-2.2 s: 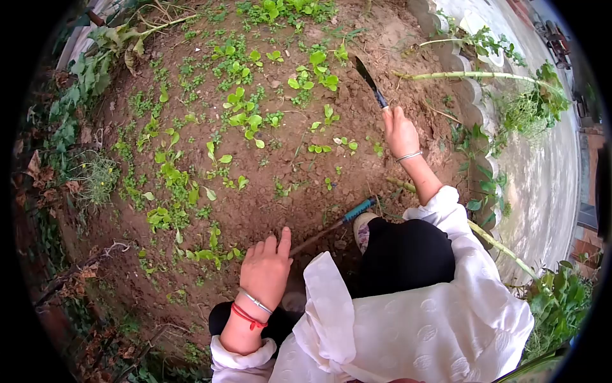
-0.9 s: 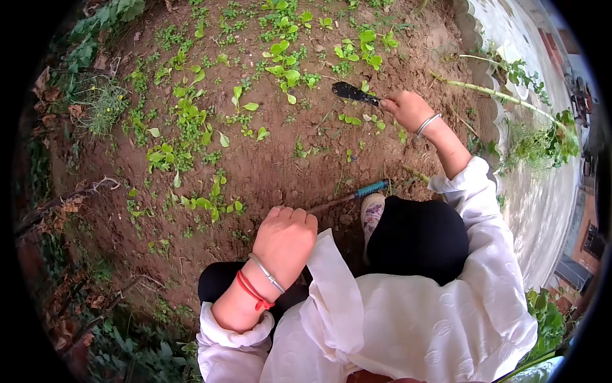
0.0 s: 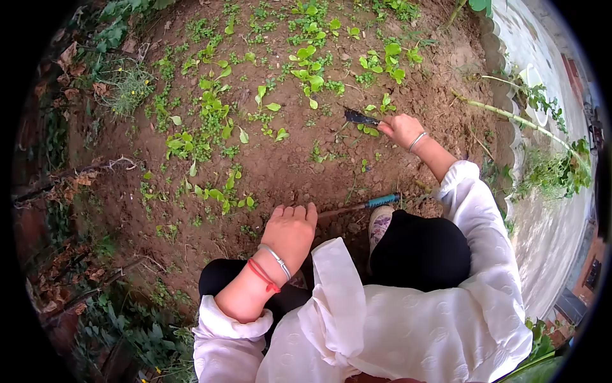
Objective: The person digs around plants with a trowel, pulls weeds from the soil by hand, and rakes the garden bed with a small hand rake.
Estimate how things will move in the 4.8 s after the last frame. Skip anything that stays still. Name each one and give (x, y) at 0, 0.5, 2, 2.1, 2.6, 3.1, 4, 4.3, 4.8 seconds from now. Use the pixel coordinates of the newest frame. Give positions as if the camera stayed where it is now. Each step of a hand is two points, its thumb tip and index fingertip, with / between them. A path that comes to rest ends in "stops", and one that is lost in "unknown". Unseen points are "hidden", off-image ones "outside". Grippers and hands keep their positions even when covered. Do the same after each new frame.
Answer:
metal trowel with wooden handle: (368, 121) (363, 122) (361, 129) (352, 129) (314, 126) (303, 124) (295, 124) (302, 123) (293, 115)
left hand: (309, 229)/(311, 205) (310, 236)/(314, 209) (306, 236)/(315, 207) (309, 236)/(318, 208) (300, 242)/(306, 214) (296, 245)/(301, 218) (298, 250)/(302, 221) (299, 246)/(304, 219) (296, 245)/(299, 218)
right hand: (380, 128)/(388, 127) (382, 137)/(383, 128) (376, 152)/(379, 160) (368, 152)/(373, 156) (335, 131)/(343, 128) (313, 126)/(322, 131) (308, 128)/(321, 135) (317, 127)/(330, 132) (311, 119)/(323, 114)

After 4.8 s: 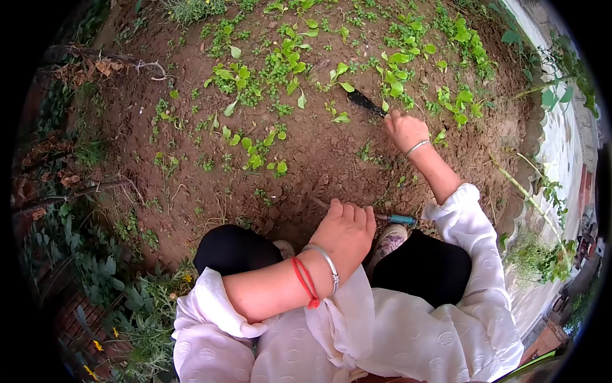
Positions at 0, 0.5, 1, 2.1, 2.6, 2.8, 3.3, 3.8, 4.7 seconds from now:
metal trowel with wooden handle: (371, 106) (385, 97) (392, 119) (392, 133) (326, 140) (322, 131) (321, 135) (333, 131) (339, 134)
left hand: (354, 233)/(366, 207) (357, 237)/(371, 210) (363, 238)/(376, 212) (358, 242)/(372, 214) (359, 253)/(354, 246) (359, 242)/(354, 235) (356, 238)/(356, 224) (349, 228)/(356, 205) (355, 234)/(360, 218)
right hand: (387, 118)/(398, 120) (401, 114)/(409, 116) (408, 136)/(415, 132) (407, 149)/(416, 148) (337, 149)/(346, 154) (337, 144)/(348, 142) (342, 145)/(355, 145) (354, 145)/(362, 143) (356, 153)/(363, 148)

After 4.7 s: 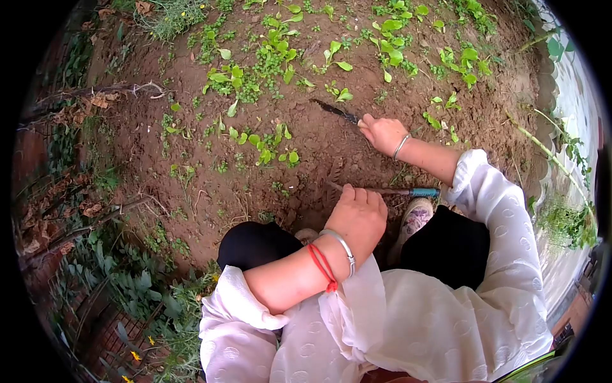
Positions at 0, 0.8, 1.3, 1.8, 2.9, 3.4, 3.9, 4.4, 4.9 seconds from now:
metal trowel with wooden handle: (343, 114) (350, 130) (383, 83) (364, 82) (365, 64) (379, 41) (380, 78) (395, 105) (400, 135)
left hand: (370, 217)/(373, 199) (371, 213)/(382, 191) (373, 215)/(383, 190) (371, 224)/(384, 198) (367, 210)/(378, 185) (360, 209)/(372, 183) (359, 213)/(371, 187) (365, 213)/(378, 190) (378, 131)/(370, 127)
right hand: (364, 130)/(371, 125) (375, 144)/(373, 136) (393, 97)/(398, 105) (371, 94)/(369, 105) (373, 73)/(376, 83) (391, 64)/(397, 71) (396, 93)/(397, 104) (408, 128)/(405, 140) (412, 157)/(416, 168)

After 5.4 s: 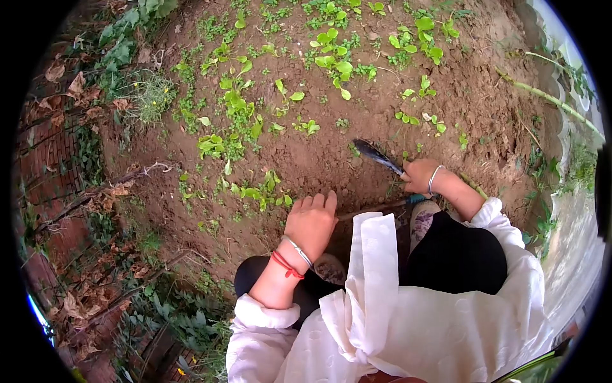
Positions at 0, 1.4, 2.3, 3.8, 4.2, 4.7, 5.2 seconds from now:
metal trowel with wooden handle: (384, 161) (374, 134) (364, 130) (348, 142) (345, 139) (342, 132) (377, 105)
left hand: (335, 221)/(335, 196) (333, 242)/(339, 219) (338, 248)/(345, 224) (300, 146)/(301, 152) (285, 141)/(294, 147) (281, 142)/(282, 138) (321, 241)/(312, 239)
right hand: (407, 185)/(413, 174) (406, 142)/(401, 132) (390, 149)/(387, 138) (370, 164)/(375, 157) (364, 160)/(368, 161) (364, 147)/(371, 157) (399, 126)/(401, 123)

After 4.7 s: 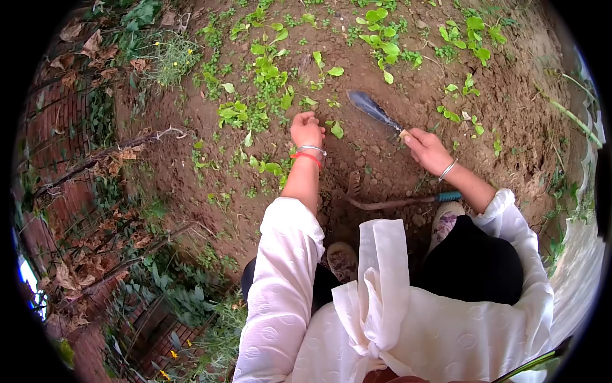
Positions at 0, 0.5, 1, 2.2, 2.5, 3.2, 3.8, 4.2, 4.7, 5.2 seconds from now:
metal trowel with wooden handle: (382, 116) (422, 95) (421, 130) (407, 159) stops
left hand: (312, 117)/(313, 113) (360, 231)/(351, 228) (345, 213)/(342, 208) (355, 227)/(370, 191) (357, 222)/(369, 188) (365, 220)/(376, 187) (363, 222)/(374, 189) (361, 223)/(373, 190) (360, 223)/(375, 190) (364, 219)/(376, 186)
right hand: (405, 135)/(409, 147) (445, 120)/(446, 116) (437, 152)/(443, 155) (416, 33)/(412, 30) (414, 55)/(407, 50) (402, 62)/(400, 48) (386, 63)/(377, 51) (385, 61)/(375, 55) (410, 49)/(407, 46) (394, 68)/(391, 60)

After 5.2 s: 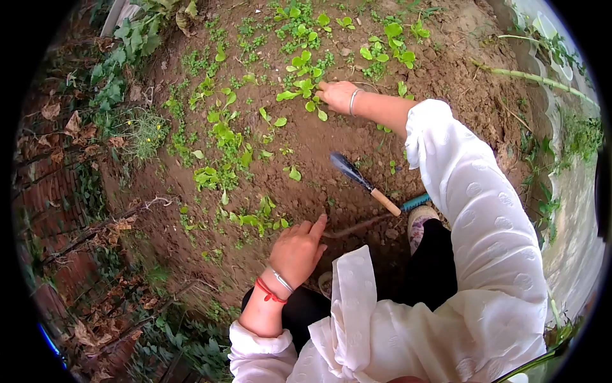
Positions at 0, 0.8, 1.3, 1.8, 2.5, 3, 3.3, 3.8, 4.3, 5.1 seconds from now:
right hand: (329, 103)/(325, 97) (323, 73)/(322, 67) (323, 72)/(316, 61) (323, 63)/(320, 58) (316, 79)/(314, 71) (314, 63)/(308, 55) (311, 62)/(304, 59) (355, 57)/(354, 53) (345, 63)/(341, 58) (328, 63)/(323, 60)

